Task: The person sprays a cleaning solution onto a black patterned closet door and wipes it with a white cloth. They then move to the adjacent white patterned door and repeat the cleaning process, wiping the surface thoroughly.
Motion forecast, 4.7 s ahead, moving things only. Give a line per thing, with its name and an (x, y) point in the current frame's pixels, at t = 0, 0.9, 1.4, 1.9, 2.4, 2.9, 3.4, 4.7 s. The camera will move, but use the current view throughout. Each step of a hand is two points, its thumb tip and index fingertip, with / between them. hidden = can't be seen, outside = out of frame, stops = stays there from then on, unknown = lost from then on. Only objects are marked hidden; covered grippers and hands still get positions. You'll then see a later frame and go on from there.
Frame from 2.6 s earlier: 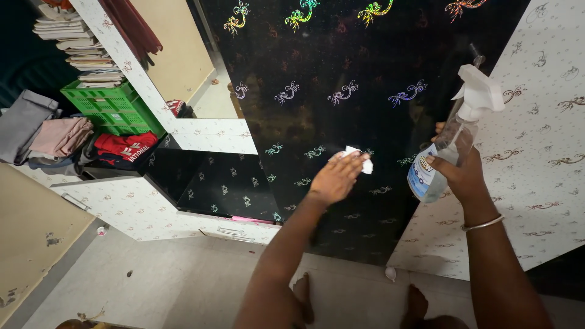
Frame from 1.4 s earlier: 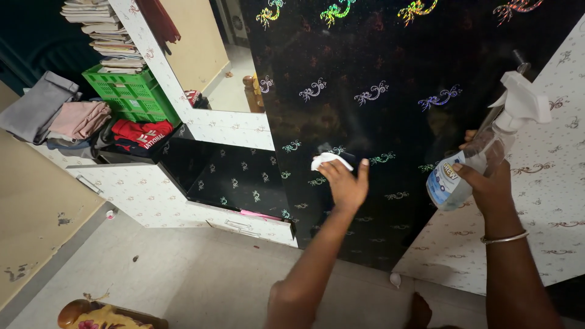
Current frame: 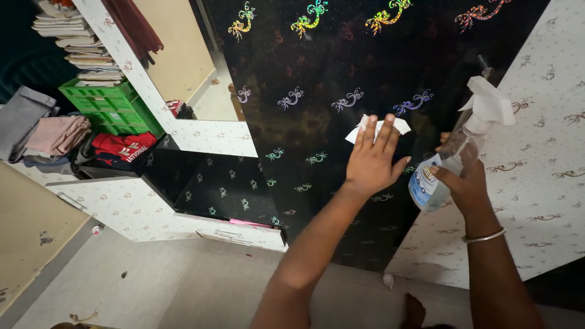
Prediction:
white cloth: (376, 129) (404, 69) outside outside outside (259, 1) (250, 37) (396, 9)
left hand: (406, 159)/(393, 129) (430, 114)/(428, 72) (470, 44)/outside (407, 38)/outside (342, 28)/outside (291, 28)/outside (282, 45)/(248, 20) (431, 51)/outside

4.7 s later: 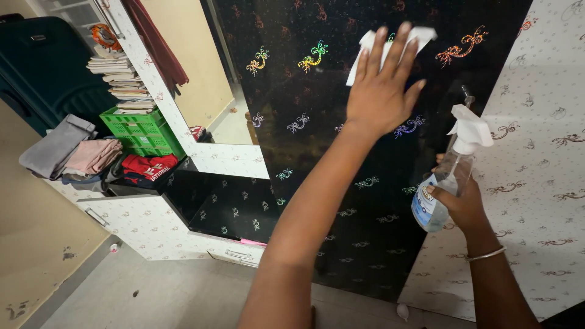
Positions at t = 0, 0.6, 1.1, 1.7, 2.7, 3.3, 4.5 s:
clear spray bottle with white trigger: (450, 174) (449, 178) (451, 176) (453, 176) (452, 177) (460, 176) (364, 286)
white cloth: (388, 50) (474, 38) (421, 62) (381, 122) (321, 164) (331, 176) (383, 288)
left hand: (421, 83)/(414, 37) (482, 80)/(514, 39) (426, 100)/(449, 68) (394, 148)/(401, 120) (341, 179)/(334, 164) (342, 187)/(333, 175) (386, 297)/(385, 287)
right hand: (431, 193)/(438, 160) (430, 192)/(441, 158) (432, 192)/(444, 158) (434, 194)/(444, 162) (434, 198)/(441, 165) (439, 196)/(448, 163) outside/(371, 301)

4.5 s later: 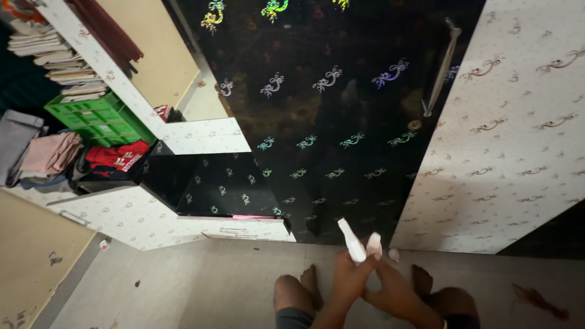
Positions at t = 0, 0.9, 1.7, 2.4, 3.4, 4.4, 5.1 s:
clear spray bottle with white trigger: (355, 249) (345, 268) (334, 257) (329, 243) (329, 247) stops
white cloth: (374, 245) (465, 123) (448, 83) (478, 65) (454, 67) (440, 38) (437, 95)
left hand: (377, 255)/(375, 245) (367, 272)/(365, 258) (355, 259)/(350, 245) (349, 244)/(347, 234) (349, 243)/(346, 240) (345, 248)/(342, 246) (347, 249)/(343, 245)
right hand: (360, 292)/(363, 259) (478, 125)/(475, 133) (454, 77)/(456, 76) (489, 66)/(491, 69) (452, 74)/(456, 71) (449, 36)/(456, 38) (442, 90)/(450, 89)

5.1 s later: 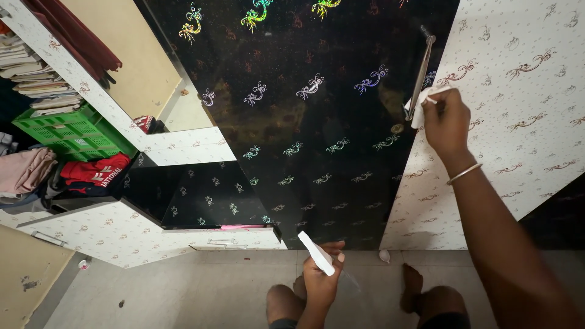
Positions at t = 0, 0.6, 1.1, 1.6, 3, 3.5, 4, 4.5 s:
white cloth: (421, 104) (418, 128) (441, 109) (427, 144) (420, 134) (410, 132) (393, 153) (453, 104)
right hand: (426, 99)/(433, 98) (422, 130)/(429, 127) (443, 107)/(448, 108) (430, 143)/(435, 144) (418, 137)/(426, 136) (408, 134)/(412, 131) (399, 155)/(400, 153) (452, 107)/(454, 106)

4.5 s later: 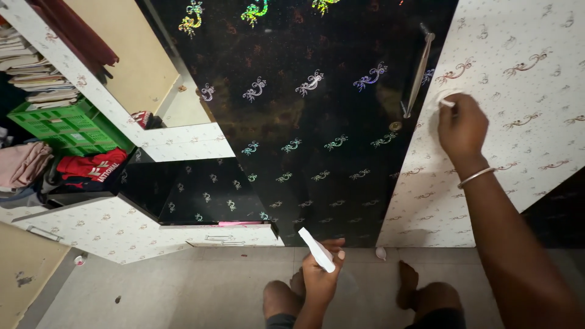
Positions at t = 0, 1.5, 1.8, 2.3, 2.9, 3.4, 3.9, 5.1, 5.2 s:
clear spray bottle with white trigger: (324, 255) (327, 253) (324, 253) (324, 253) (339, 250) (342, 250) (345, 252) (337, 254) (335, 254)
white cloth: (446, 101) (519, 93) (573, 52) (503, 60) outside outside (548, 86) outside outside
left hand: (343, 253)/(339, 251) (348, 251)/(342, 252) (345, 251)/(339, 252) (345, 250)/(341, 246) (357, 249)/(352, 245) (361, 250)/(357, 247) (365, 252)/(360, 248) (357, 253)/(354, 249) (357, 253)/(353, 250)
right hand: (444, 103)/(447, 103) (527, 99)/(530, 95) (574, 65)/(577, 54) (508, 65)/(511, 62) outside outside (552, 91)/(553, 89) outside outside

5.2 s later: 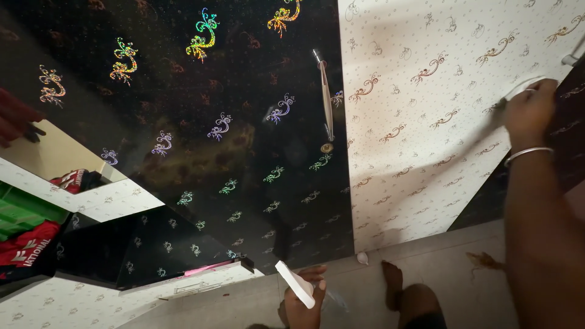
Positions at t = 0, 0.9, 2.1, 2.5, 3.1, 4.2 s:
clear spray bottle with white trigger: (303, 288) (302, 285) (297, 288) (298, 286) (296, 286) (270, 312)
white cloth: (524, 88) (447, 121) (461, 125) (515, 110) (441, 148) (303, 160)
left hand: (325, 282)/(321, 280) (322, 278)/(318, 274) (318, 281)/(313, 277) (319, 280)/(315, 273) (316, 280)/(312, 279) (290, 303)/(285, 298)
right hand: (525, 96)/(533, 88) (447, 122)/(451, 122) (460, 129)/(468, 128) (517, 116)/(531, 112) (440, 150)/(448, 149) (308, 165)/(309, 159)

